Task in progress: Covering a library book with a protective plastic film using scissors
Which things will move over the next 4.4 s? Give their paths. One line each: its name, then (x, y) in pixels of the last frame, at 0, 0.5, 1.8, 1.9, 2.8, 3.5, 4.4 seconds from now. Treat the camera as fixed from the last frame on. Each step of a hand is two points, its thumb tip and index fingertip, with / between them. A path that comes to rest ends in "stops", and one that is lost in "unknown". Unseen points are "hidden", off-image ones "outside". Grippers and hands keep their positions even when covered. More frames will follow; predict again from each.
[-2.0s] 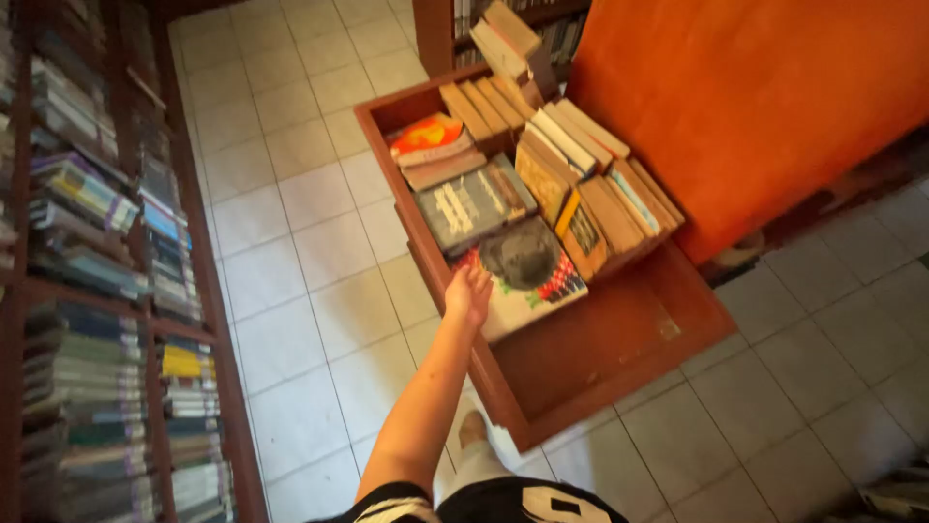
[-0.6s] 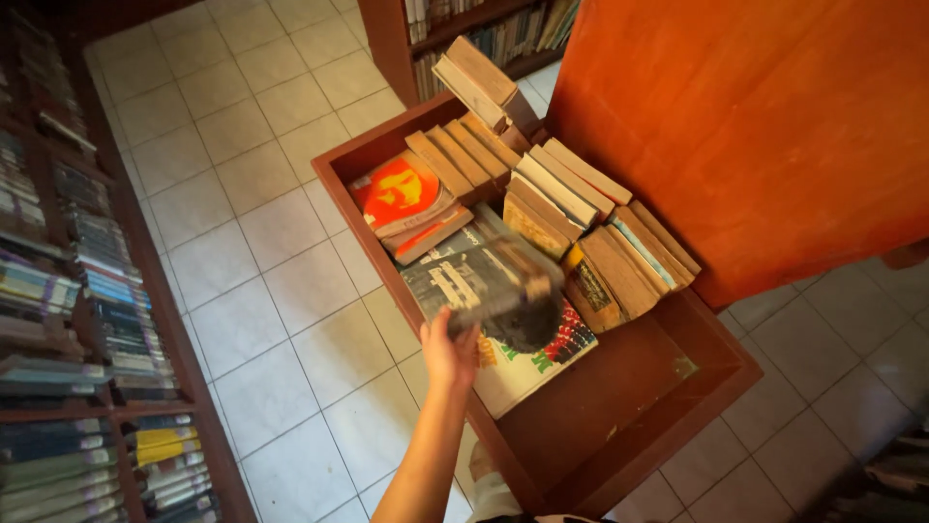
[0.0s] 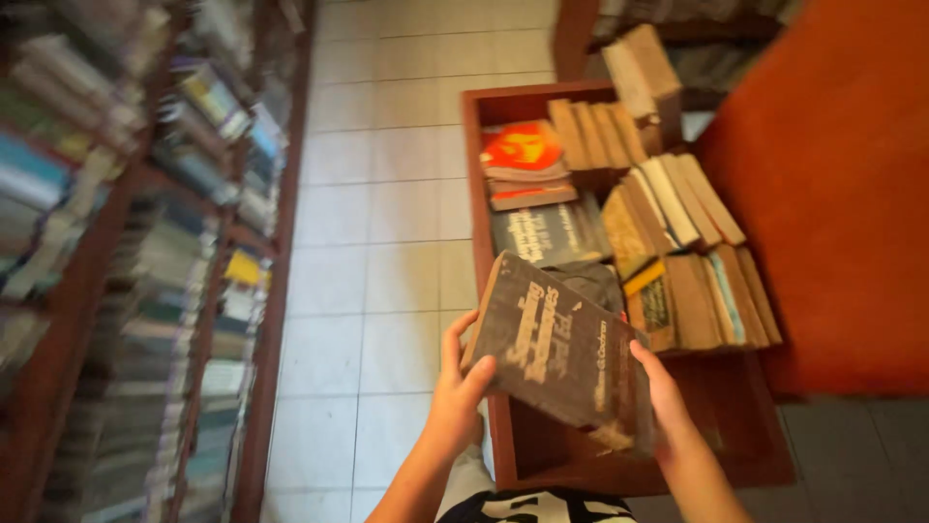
dark gray Sampling Techniques book: (559, 353) (568, 395) (627, 432) (630, 436) (607, 472) (537, 441) (538, 454)
left hand: (489, 358)/(474, 316) (484, 387)/(462, 362) outside/(507, 440) (578, 522)/(507, 422) (539, 473)/(503, 440) (480, 452)/(464, 441) (474, 439)/(492, 447)
right hand: (628, 346)/(603, 349) (614, 385)/(589, 390) (691, 384)/(644, 386) (673, 384)/(638, 391) (597, 457)/(606, 428) (597, 441)/(604, 402) (822, 431)/(795, 430)

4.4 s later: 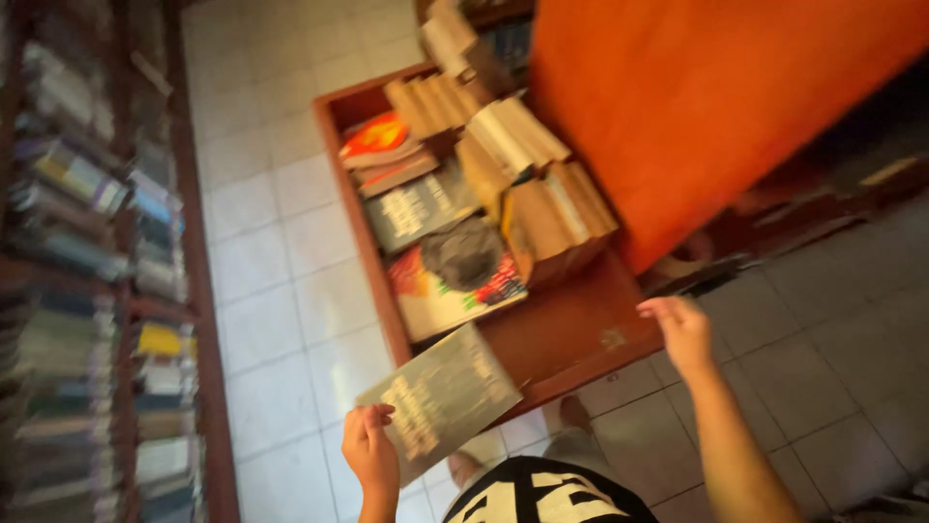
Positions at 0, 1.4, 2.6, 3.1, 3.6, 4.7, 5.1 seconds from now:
dark gray Sampling Techniques book: (438, 402) (469, 395) (469, 395) (469, 395) (469, 395) (460, 397) (454, 399)
small piece of clear tape: hidden (775, 250) (863, 312) hidden hidden hidden (376, 390)
left hand: (372, 407)/(395, 411) (783, 259)/(770, 262) (854, 311)/(859, 318) (800, 359)/(802, 355) (637, 378)/(628, 355) (378, 414)/(376, 406) (372, 404)/(379, 396)
right hand: (662, 300)/(647, 308) outside outside outside (796, 274)/(762, 267) (376, 368)/(375, 364) (379, 385)/(372, 379)

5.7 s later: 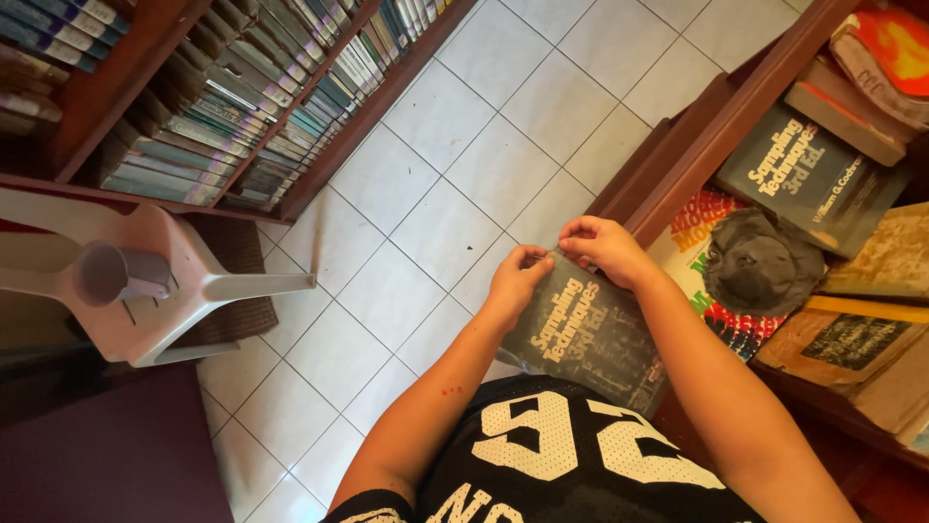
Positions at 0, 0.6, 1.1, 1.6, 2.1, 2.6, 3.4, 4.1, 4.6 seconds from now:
dark gray Sampling Techniques book: (588, 331) (586, 330) (583, 330) (593, 333) (591, 335) (604, 338) (695, 437) (711, 488) (684, 521)
left hand: (552, 259)/(546, 254) (553, 262)/(540, 244) (558, 261)/(557, 243) (555, 264)/(549, 260) (550, 251)/(536, 267) (553, 254)/(538, 266) (524, 424)/(526, 353) (541, 491)/(535, 465) (510, 487)/(502, 504)
right hand: (560, 247)/(561, 237) (556, 250)/(554, 245) (553, 259)/(551, 240) (707, 287)/(709, 274) (668, 339)/(668, 327) (675, 345)/(697, 324) (811, 491)/(816, 455) (849, 509)/(834, 471) outside/(818, 521)

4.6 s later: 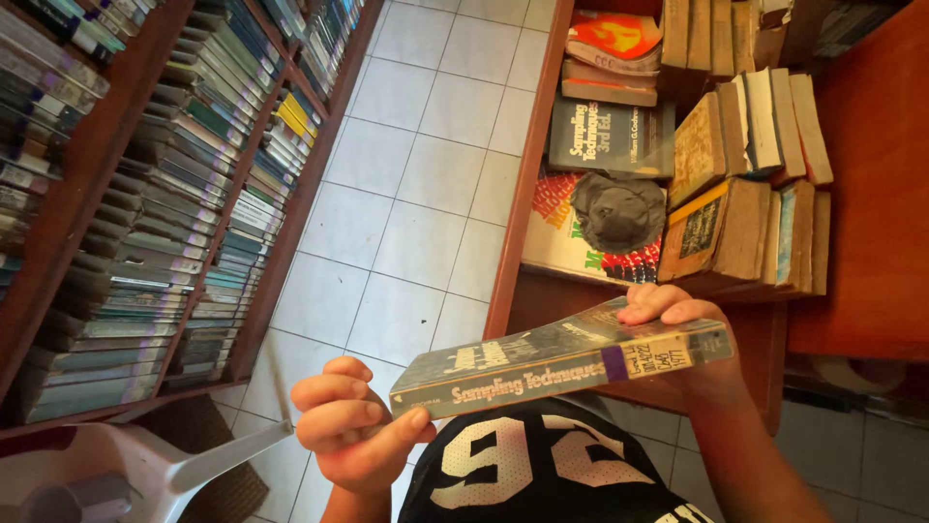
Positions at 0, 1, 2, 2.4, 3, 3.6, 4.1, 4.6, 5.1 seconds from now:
dark gray Sampling Techniques book: (563, 363) (534, 327) (537, 336) stops
small piece of clear tape: hidden hidden hidden outside outside outside outside (792, 458) (747, 386)
left hand: (431, 410)/(424, 422) (463, 279)/(463, 290) (886, 444)/(906, 450) outside outside outside outside (770, 456)/(778, 451) (718, 423)/(729, 390)
right hand: (679, 332)/(668, 322) (586, 294)/(595, 286) outside outside outside outside outside unknown

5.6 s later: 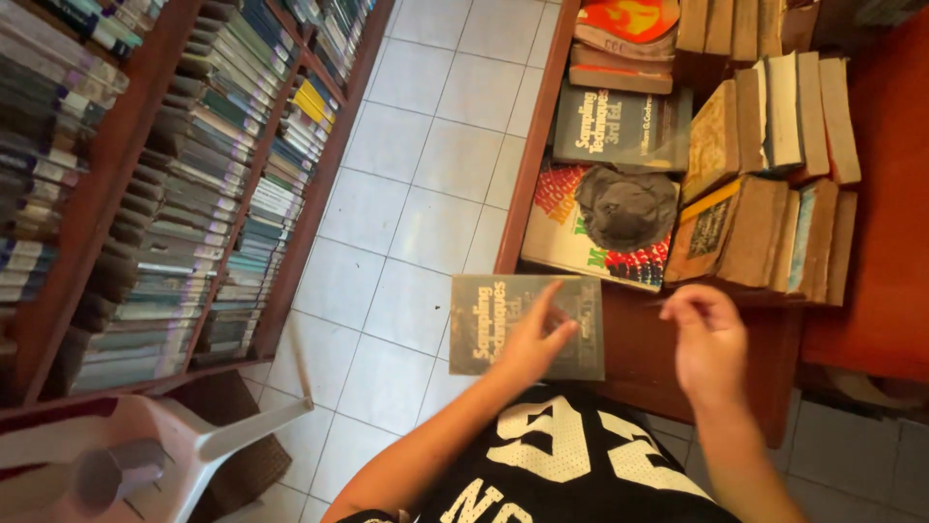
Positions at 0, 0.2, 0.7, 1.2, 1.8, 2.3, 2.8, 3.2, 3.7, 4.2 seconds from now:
dark gray Sampling Techniques book: (525, 327) (534, 328) (504, 323) (530, 327) (524, 357) (532, 361) (520, 358) (520, 364) stops
left hand: (566, 322)/(559, 289) (526, 293)/(514, 258) (488, 330)/(469, 308) (535, 362)/(528, 304) (559, 280)/(556, 289) (566, 272)/(557, 285) (561, 260)/(552, 281) (562, 274)/(557, 293) (567, 281)/(564, 300) (571, 280)/(561, 301)
right hand: (668, 301)/(671, 300) (647, 298)/(676, 259) (553, 287)/(566, 231) (608, 253)/(599, 255) (596, 283)/(585, 285) (590, 284)/(583, 290) (586, 282)/(577, 287) (595, 286)/(585, 291) (600, 288)/(593, 297) (598, 297)/(599, 305)

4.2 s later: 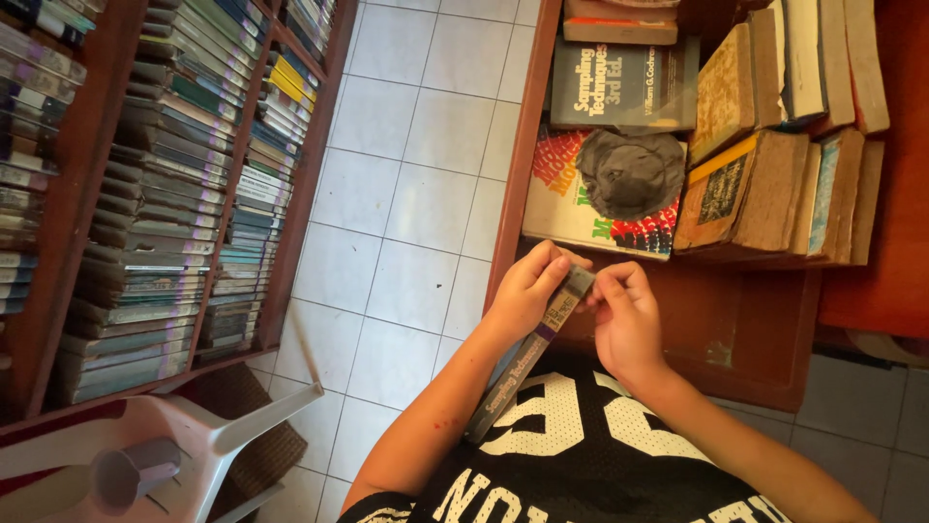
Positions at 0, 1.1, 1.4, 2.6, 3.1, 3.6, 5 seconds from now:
dark gray Sampling Techniques book: (528, 353) (522, 348) (523, 345) (532, 354) (531, 353) (540, 338) (516, 280)
left hand: (573, 258)/(563, 281) (564, 256)/(555, 281) (561, 254)/(551, 275) (577, 270)/(565, 267) (570, 268)/(560, 268) (457, 330)/(450, 327) (454, 344)/(442, 320)
right hand: (602, 272)/(604, 280) (592, 277)/(601, 285) (590, 274)/(597, 280) (582, 268)/(580, 258) (569, 281)/(570, 269) (621, 293)/(610, 278) (593, 308)/(598, 262)

